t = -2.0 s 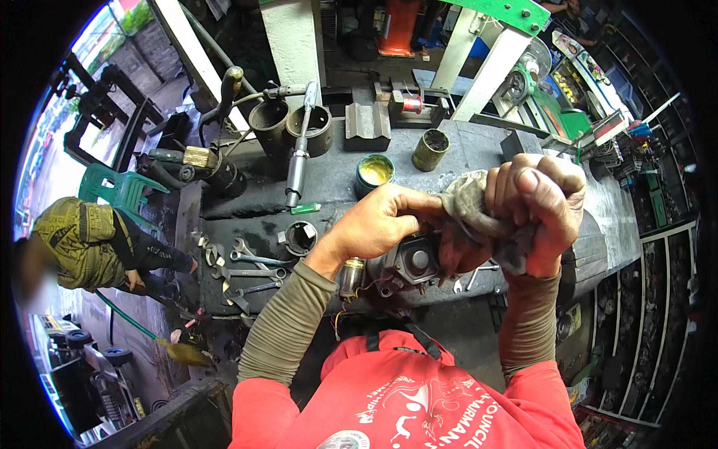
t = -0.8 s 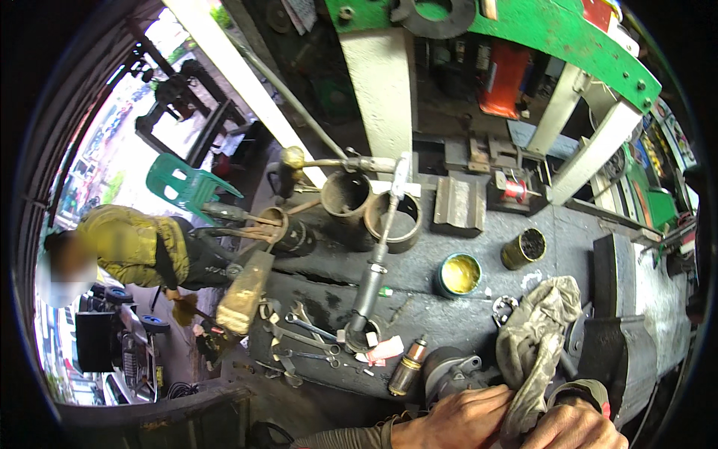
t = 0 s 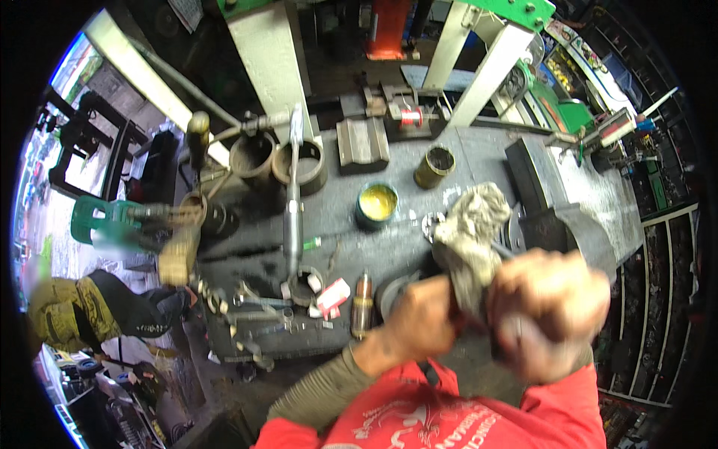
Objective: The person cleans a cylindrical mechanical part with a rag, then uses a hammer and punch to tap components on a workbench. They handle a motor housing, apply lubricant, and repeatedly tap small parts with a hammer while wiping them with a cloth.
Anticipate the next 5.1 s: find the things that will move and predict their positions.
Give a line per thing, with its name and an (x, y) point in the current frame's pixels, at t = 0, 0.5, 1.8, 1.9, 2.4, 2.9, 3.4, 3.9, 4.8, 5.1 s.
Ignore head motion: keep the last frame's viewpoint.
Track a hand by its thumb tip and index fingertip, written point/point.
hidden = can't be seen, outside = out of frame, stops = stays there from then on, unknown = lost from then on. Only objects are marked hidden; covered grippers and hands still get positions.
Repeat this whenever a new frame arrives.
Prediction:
dirty grey rag: (471, 241) (462, 351) (402, 361) (410, 349) (406, 357) (403, 342) (569, 391) (537, 188) (489, 190) (491, 193)
blue-handled screwdriver: hidden hidden hidden hidden hidden hidden hidden (512, 199) (421, 199) (422, 208)
left hand: (465, 312)/(473, 297) (430, 333)/(451, 316) (460, 334)/(443, 299) (459, 324)/(440, 302) (465, 304)/(449, 284) (456, 304)/(444, 286) (468, 323)/(452, 294) (541, 197)/(488, 182) (424, 223)/(414, 223) (485, 227)/(477, 206)
right hand: (505, 330)/(549, 331) (527, 331)/(544, 342) outside/(519, 418) (550, 441)/(520, 399) outside/(500, 422) (480, 443)/(491, 419) (603, 347)/(570, 329) (636, 81)/(618, 88) (472, 210)/(473, 189) (485, 331)/(482, 322)

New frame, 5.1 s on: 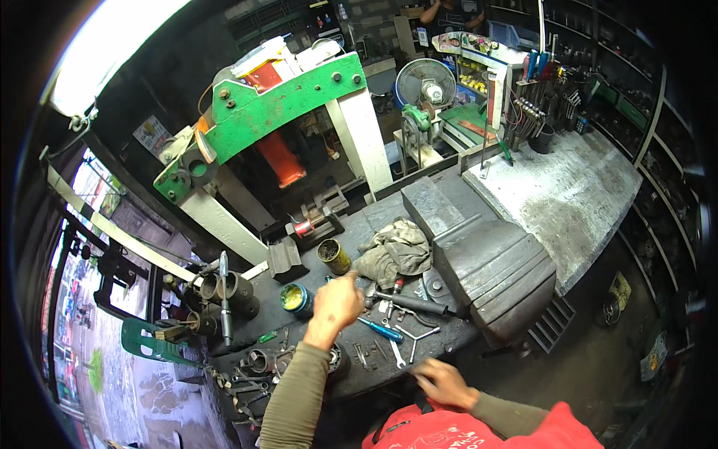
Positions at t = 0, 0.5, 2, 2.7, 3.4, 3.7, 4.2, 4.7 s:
starter motor housing: (334, 359) (334, 359) (334, 359) (334, 359) (334, 359) (334, 359) (312, 351) (311, 348)
steel vise handle bar: hidden hidden (512, 352) (473, 377) (571, 303) (498, 362) (483, 379) (518, 360)
left hand: (359, 291)/(354, 275) (403, 430)/(410, 414) (469, 420)/(475, 402) outside outside outside (309, 349)/(288, 334) (311, 351)/(293, 345)
right hand: (419, 379)/(413, 371) (497, 363)/(485, 368) (513, 350)/(506, 353) (483, 376)/(490, 361) (591, 288)/(576, 280) (481, 371)/(477, 365) (479, 383)/(475, 365) (533, 340)/(517, 334)

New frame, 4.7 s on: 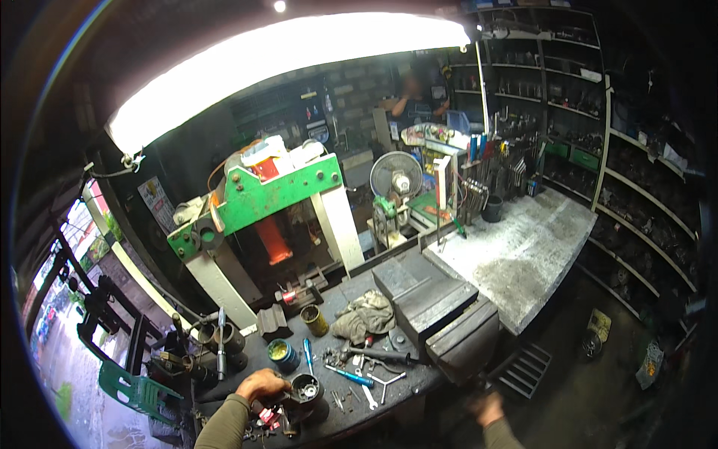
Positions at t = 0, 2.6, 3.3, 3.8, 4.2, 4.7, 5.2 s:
starter motor housing: (294, 390) (394, 317) (405, 314) (422, 322) (423, 321) (425, 329) (427, 332)
steel vise handle bar: (484, 393) (481, 403) (518, 359) (498, 384) (473, 410) (477, 400) (476, 413)
left hand: (294, 388)/(278, 387) (390, 337)/(360, 308) (403, 336)/(377, 306) (415, 348)/(391, 315) (415, 347)/(394, 314) (419, 355)/(393, 328) (424, 359)/(399, 336)
right hand: (493, 373)/(479, 372) (487, 393)/(473, 396) (534, 356)/(516, 356) (487, 392)/(477, 393) (446, 418)/(439, 419) (420, 443)/(434, 428) (467, 413)/(463, 410)

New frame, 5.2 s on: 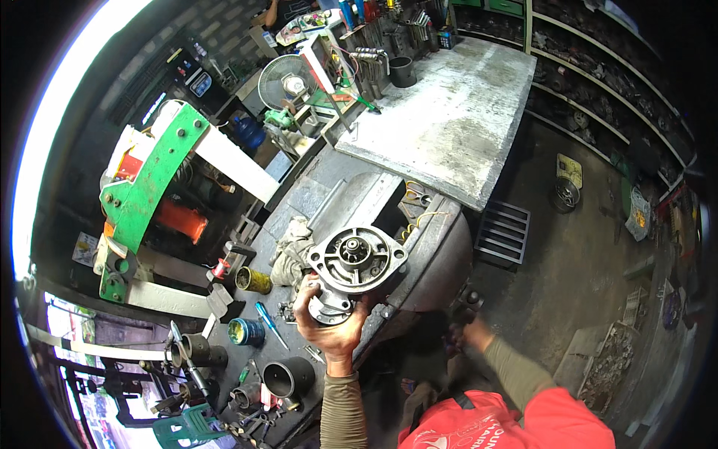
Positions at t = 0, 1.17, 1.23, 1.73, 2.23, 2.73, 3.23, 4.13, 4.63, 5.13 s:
steel vise handle bar: (464, 318) (456, 332) (457, 330) (463, 329) (483, 305) stops
red-handled impact driver: hidden (317, 283) (317, 283) (317, 283) (317, 283) hidden hidden (250, 300) (257, 321) (257, 342)
ball-peen hammer: hidden (312, 298) (312, 298) (312, 298) (312, 298) (312, 298) (312, 298) (312, 298) (312, 298) (329, 296)
long steel driver bit: hidden hidden hidden (324, 342) (324, 342) hidden hidden (296, 322) (292, 343) (292, 351)
left hand: (363, 298)/(317, 285) (339, 345)/(298, 331) (332, 355)/(302, 344) (271, 374)/(266, 369) (267, 333)/(263, 325) (319, 300)/(318, 295) (331, 265)/(310, 250) (234, 296)/(235, 288) (244, 320)/(245, 309) (238, 338)/(249, 333)
right hand: (457, 315)/(451, 312) (436, 339)/(434, 345) (436, 337)/(435, 343) (442, 335)/(441, 342) (370, 334)/(372, 327) (343, 342)/(347, 337) (359, 365)/(366, 361) (310, 329)/(311, 321) (304, 350)/(310, 349) (357, 303)/(355, 286)

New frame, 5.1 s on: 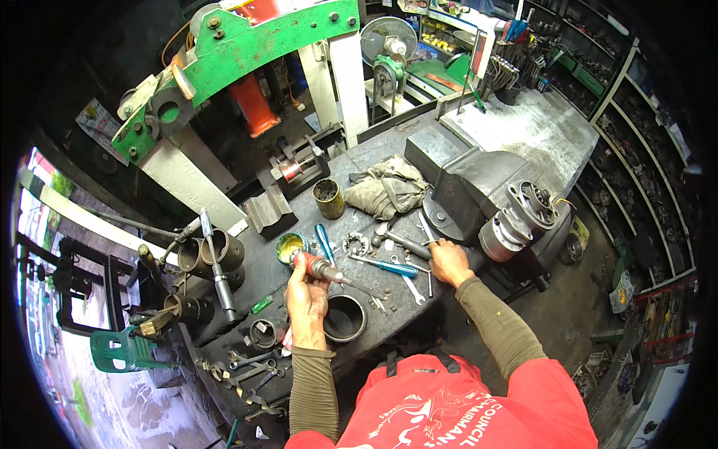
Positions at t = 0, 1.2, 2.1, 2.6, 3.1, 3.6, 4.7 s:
red-handled impact driver: (317, 267) (460, 88) (510, 84) (527, 85) (576, 111) (612, 143) (594, 122)
ball-peen hammer: (408, 244) (624, 237) (616, 226) (616, 223) (622, 224) (653, 186) (633, 91)
long steel driver bit: (361, 288) (486, 170) (537, 162) (547, 160) hidden hidden hidden
left hand: (295, 256)/(307, 254) (462, 74)/(468, 88) (532, 94)/(504, 70) (545, 101)/(517, 65) (588, 142)/(562, 78) (624, 188)/(619, 164) (610, 146)/(602, 134)
right hand: (430, 260)/(433, 244) (602, 263)/(603, 252) (604, 247)/(601, 243) (603, 245)/(601, 242) (609, 244)/(604, 237) (670, 185)/(654, 175) (638, 79)/(632, 61)

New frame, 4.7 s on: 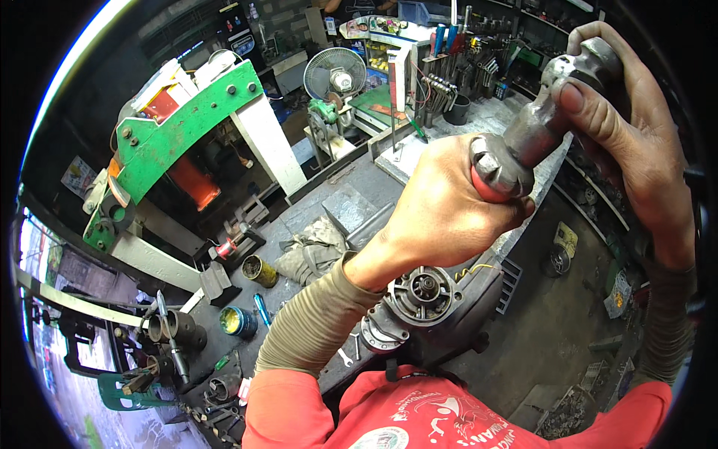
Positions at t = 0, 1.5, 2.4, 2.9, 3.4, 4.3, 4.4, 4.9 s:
red-handled impact driver: (496, 174) (507, 168) (490, 164) (486, 163) (488, 165) (500, 166) (501, 166) (493, 173)
ball-peen hammer: (564, 99) (543, 53) (520, 70) (544, 81) (518, 67) (538, 78) (540, 79) (551, 86)
left hand: (522, 211)/(506, 194) (512, 201)/(507, 176) (504, 198)/(499, 179) (517, 194)/(491, 179) (510, 194)/(496, 178) (514, 191)/(503, 183) (514, 190)/(502, 181) (529, 192)/(493, 169)
right hand: (560, 75)/(556, 36) (560, 19)/(562, 32) (557, 40)/(555, 37) (564, 54)/(560, 43) (553, 54)/(546, 33) (547, 65)/(539, 26) (547, 69)/(538, 28) (567, 83)/(563, 33)

